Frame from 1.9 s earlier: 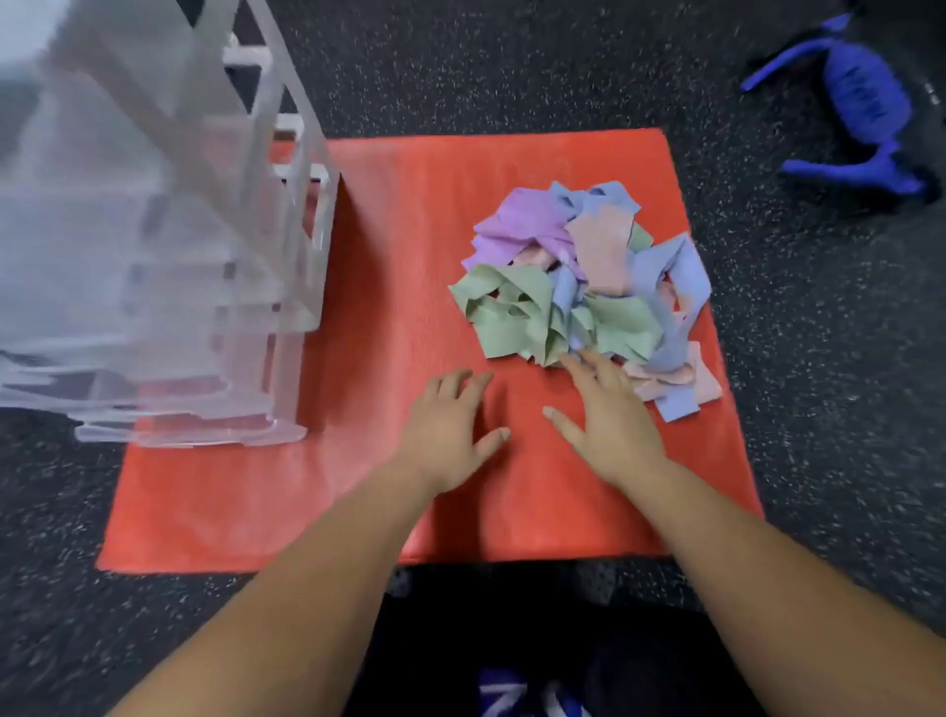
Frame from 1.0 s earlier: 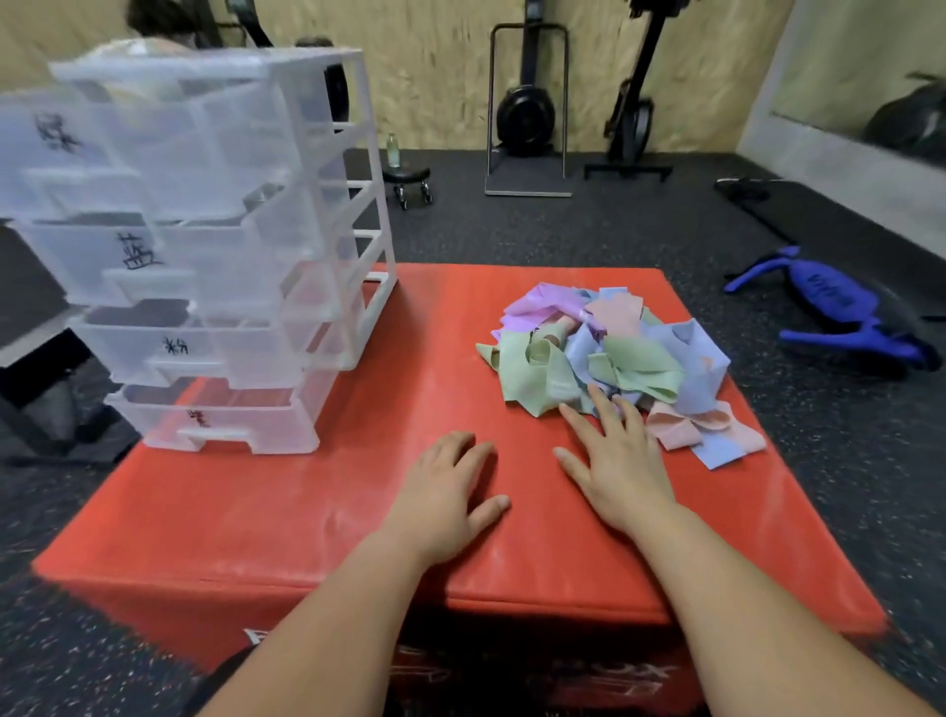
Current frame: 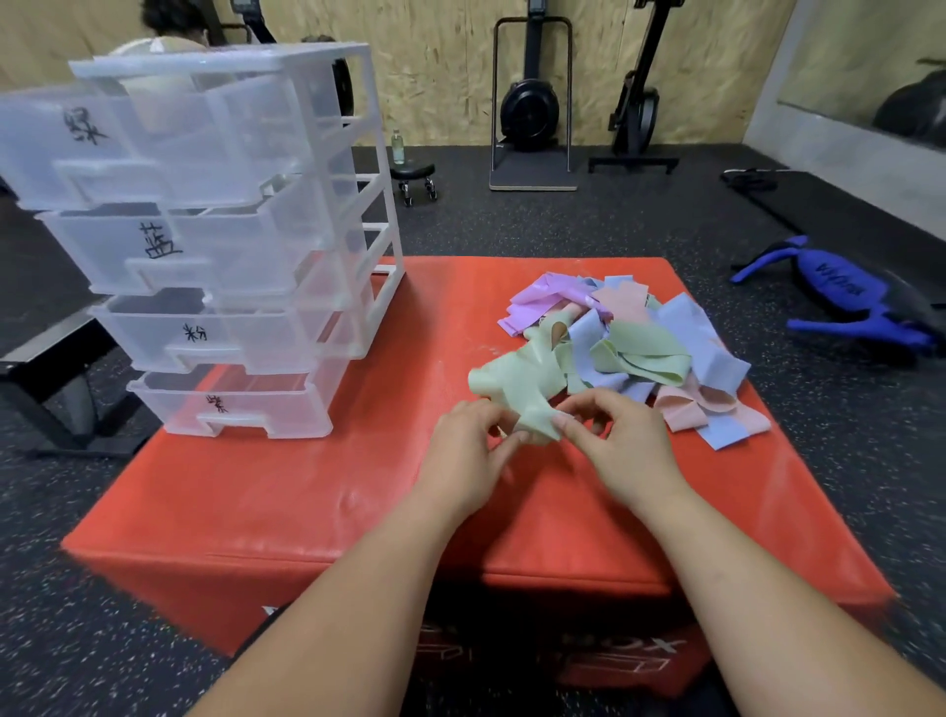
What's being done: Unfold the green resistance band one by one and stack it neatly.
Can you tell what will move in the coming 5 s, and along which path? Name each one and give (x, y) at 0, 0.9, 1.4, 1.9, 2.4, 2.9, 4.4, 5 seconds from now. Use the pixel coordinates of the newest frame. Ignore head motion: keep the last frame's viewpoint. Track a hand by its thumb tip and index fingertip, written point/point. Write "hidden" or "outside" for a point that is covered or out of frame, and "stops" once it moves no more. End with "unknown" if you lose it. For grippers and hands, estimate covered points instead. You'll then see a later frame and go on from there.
green resistance band: (523, 390) (492, 437) (506, 449) (510, 449) (585, 432) (557, 479) (547, 483) (547, 483)
green resistance band: (559, 334) (559, 334) (559, 334) (559, 334) (559, 334) (559, 334) (559, 334) (536, 369)
left hand: (526, 438)/(518, 436) (498, 460)/(506, 462) (484, 432)/(486, 427) (513, 428)/(508, 427) (528, 481)/(525, 483) (460, 487)/(458, 472) (469, 439)/(467, 411) (498, 421)/(498, 397)
right hand: (557, 424)/(560, 417) (515, 506)/(501, 471) (515, 478)/(513, 463) (519, 444)/(525, 437) (635, 393)/(637, 392) (662, 448)/(679, 435) (595, 423)/(604, 404) (556, 377)/(565, 365)

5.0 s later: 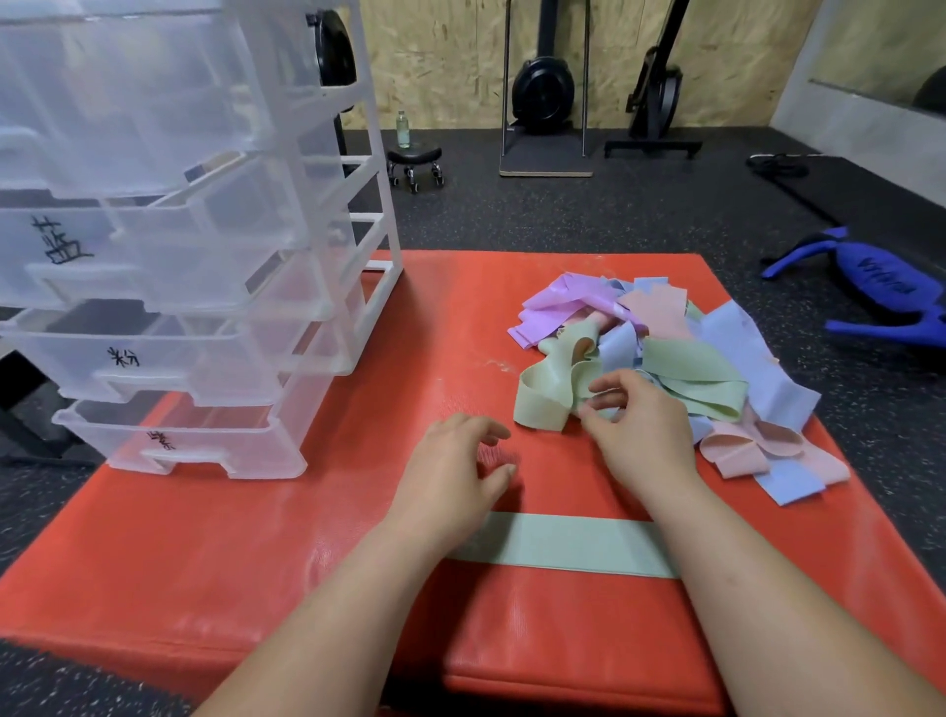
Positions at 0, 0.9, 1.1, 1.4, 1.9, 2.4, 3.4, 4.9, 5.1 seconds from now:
green resistance band: (553, 387) (526, 374) (534, 371) (532, 370) (527, 382) (485, 393) (585, 501) (584, 556) (590, 556)
left hand: (509, 463)/(508, 432) (486, 466)/(481, 436) (473, 457)/(469, 431) (448, 388)/(461, 398) (463, 417)/(466, 417) (393, 377)/(397, 373) (439, 466)/(426, 457) (443, 563)/(466, 487) (481, 558)/(488, 477)
right hand: (580, 407)/(591, 391) (511, 412)/(527, 367) (492, 425)/(505, 386) (489, 424)/(461, 400) (475, 432)/(460, 384) (563, 414)/(572, 407) (727, 494)/(726, 462) (729, 600)/(701, 534) (702, 560)/(692, 499)

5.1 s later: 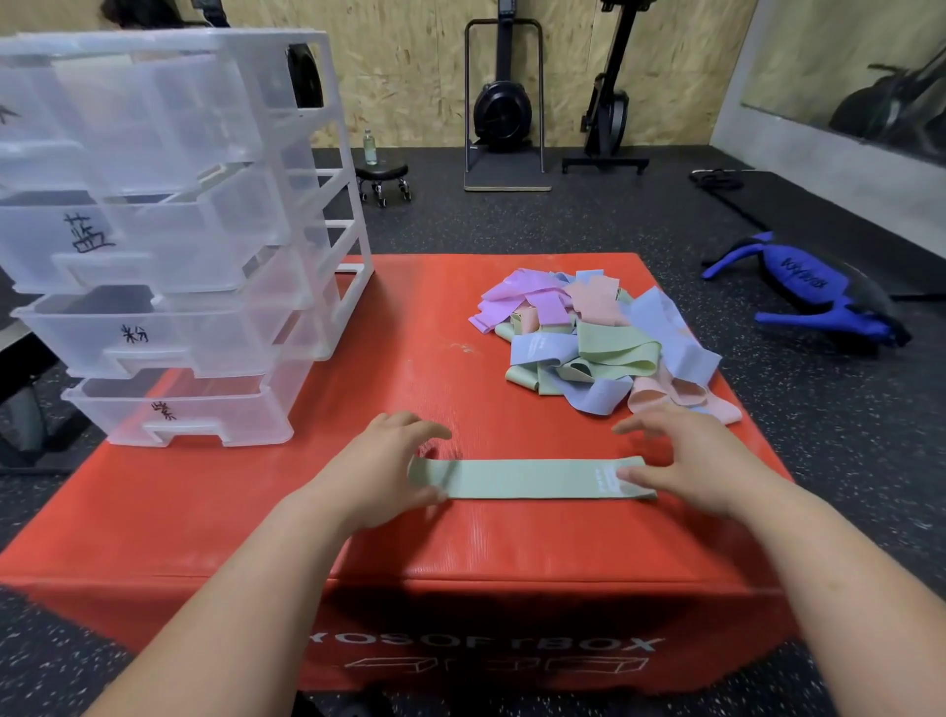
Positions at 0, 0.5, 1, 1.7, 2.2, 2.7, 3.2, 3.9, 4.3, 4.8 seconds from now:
green resistance band: (615, 349) (613, 337) (598, 345) (541, 395) (497, 396) (485, 376) (508, 397) (526, 478) stops
left hand: (446, 491)/(451, 428) (507, 431)/(505, 404) (497, 403)/(503, 384) (511, 383)/(513, 363) (485, 378)/(484, 379) (425, 344)/(427, 347) (393, 385)/(392, 389) (416, 463)/(412, 455) (420, 503)/(433, 444) (420, 503)/(433, 443)
right hand: (622, 480)/(614, 435) (564, 376)/(574, 351) (575, 343)/(578, 332) (541, 368)/(551, 345) (503, 405)/(503, 400) (544, 417)/(545, 405) (613, 400)/(613, 393) (629, 472)/(629, 455) (640, 511)/(617, 459) (640, 510)/(620, 461)

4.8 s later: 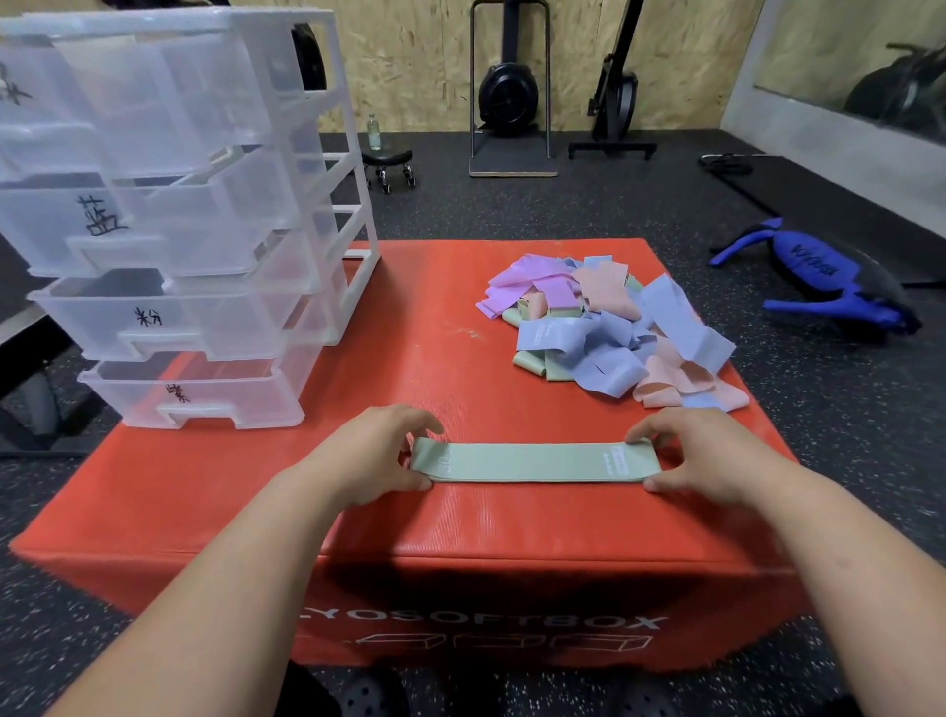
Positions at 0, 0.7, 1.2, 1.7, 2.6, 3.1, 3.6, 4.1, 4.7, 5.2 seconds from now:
green resistance band: (538, 364) (538, 364) (537, 352) (545, 354) (500, 348) (510, 349) (541, 337) (538, 354) (534, 394) (532, 459)
left hand: (430, 484)/(443, 427) (483, 414)/(476, 388) (489, 391)/(485, 372) (523, 361)/(533, 365) (489, 337)/(487, 335) (505, 381)/(498, 375) (495, 366)/(486, 368) (456, 369)/(461, 358) (421, 380)/(416, 357) (409, 439)/(432, 403)
right hand: (647, 493)/(628, 445) (552, 387)/(551, 364) (563, 333)/(566, 339) (554, 348)/(547, 348) (501, 347)/(502, 338) (516, 347)/(516, 331) (584, 312)/(592, 301) (618, 332)/(624, 316) (639, 396)/(644, 379) (637, 457)/(627, 433)

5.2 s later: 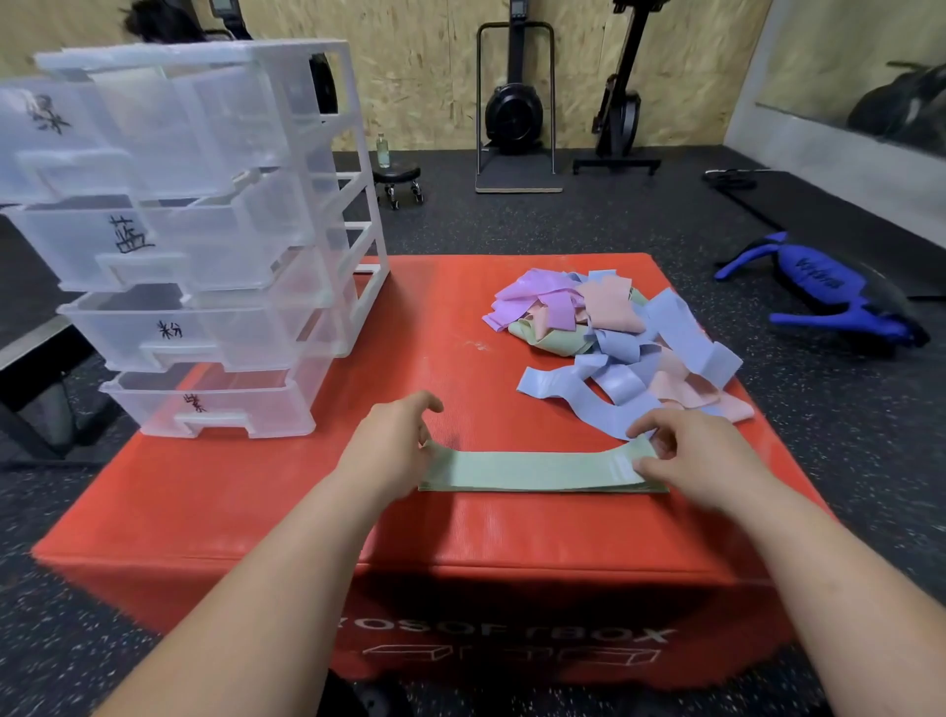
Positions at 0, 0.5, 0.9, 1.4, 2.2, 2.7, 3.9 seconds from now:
green resistance band: (556, 340) (556, 340) (556, 340) (556, 340) (539, 333) (548, 335) (533, 357)
left hand: (417, 448)/(440, 413) (441, 491)/(453, 424) (436, 491)/(453, 429) (475, 422)/(463, 388) (475, 388)/(469, 369) (500, 371)/(497, 343) (519, 342)/(515, 346)
right hand: (642, 468)/(632, 444) (648, 507)/(629, 452) (649, 504)/(626, 452) (613, 407)/(618, 387) (543, 357)/(549, 335) (573, 338)/(576, 319) (533, 359)/(533, 338)

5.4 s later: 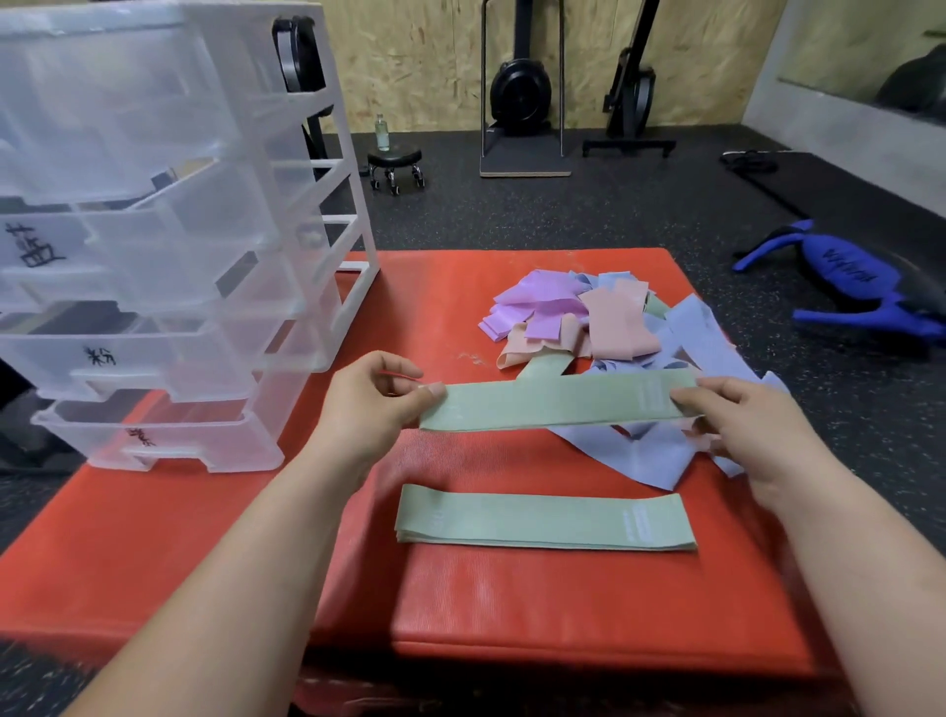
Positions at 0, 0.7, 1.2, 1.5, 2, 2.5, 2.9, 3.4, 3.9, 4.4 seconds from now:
green resistance band: (557, 401) (542, 514) (547, 520) (549, 521) (529, 524) stops
green resistance band: (544, 365) (544, 365) (544, 365) (544, 365) (544, 365) (544, 365) (544, 365) (543, 366) (532, 376) (524, 336)
left hand: (440, 392)/(418, 380) (413, 488)/(424, 469) (435, 544)/(451, 470) (429, 543)/(454, 472) (465, 478)/(454, 435) (462, 431)/(457, 410) (475, 434)/(472, 415) (473, 442)/(472, 423) (485, 440)/(480, 419) (478, 417)/(476, 396)
right hand: (674, 397)/(673, 397) (661, 510)/(666, 486) (666, 577)/(644, 501) (676, 573)/(645, 501) (610, 460)/(617, 420) (518, 414)/(531, 388) (525, 419)/(528, 396) (559, 396)/(549, 387) (522, 403)/(535, 385) (539, 329)/(527, 341)

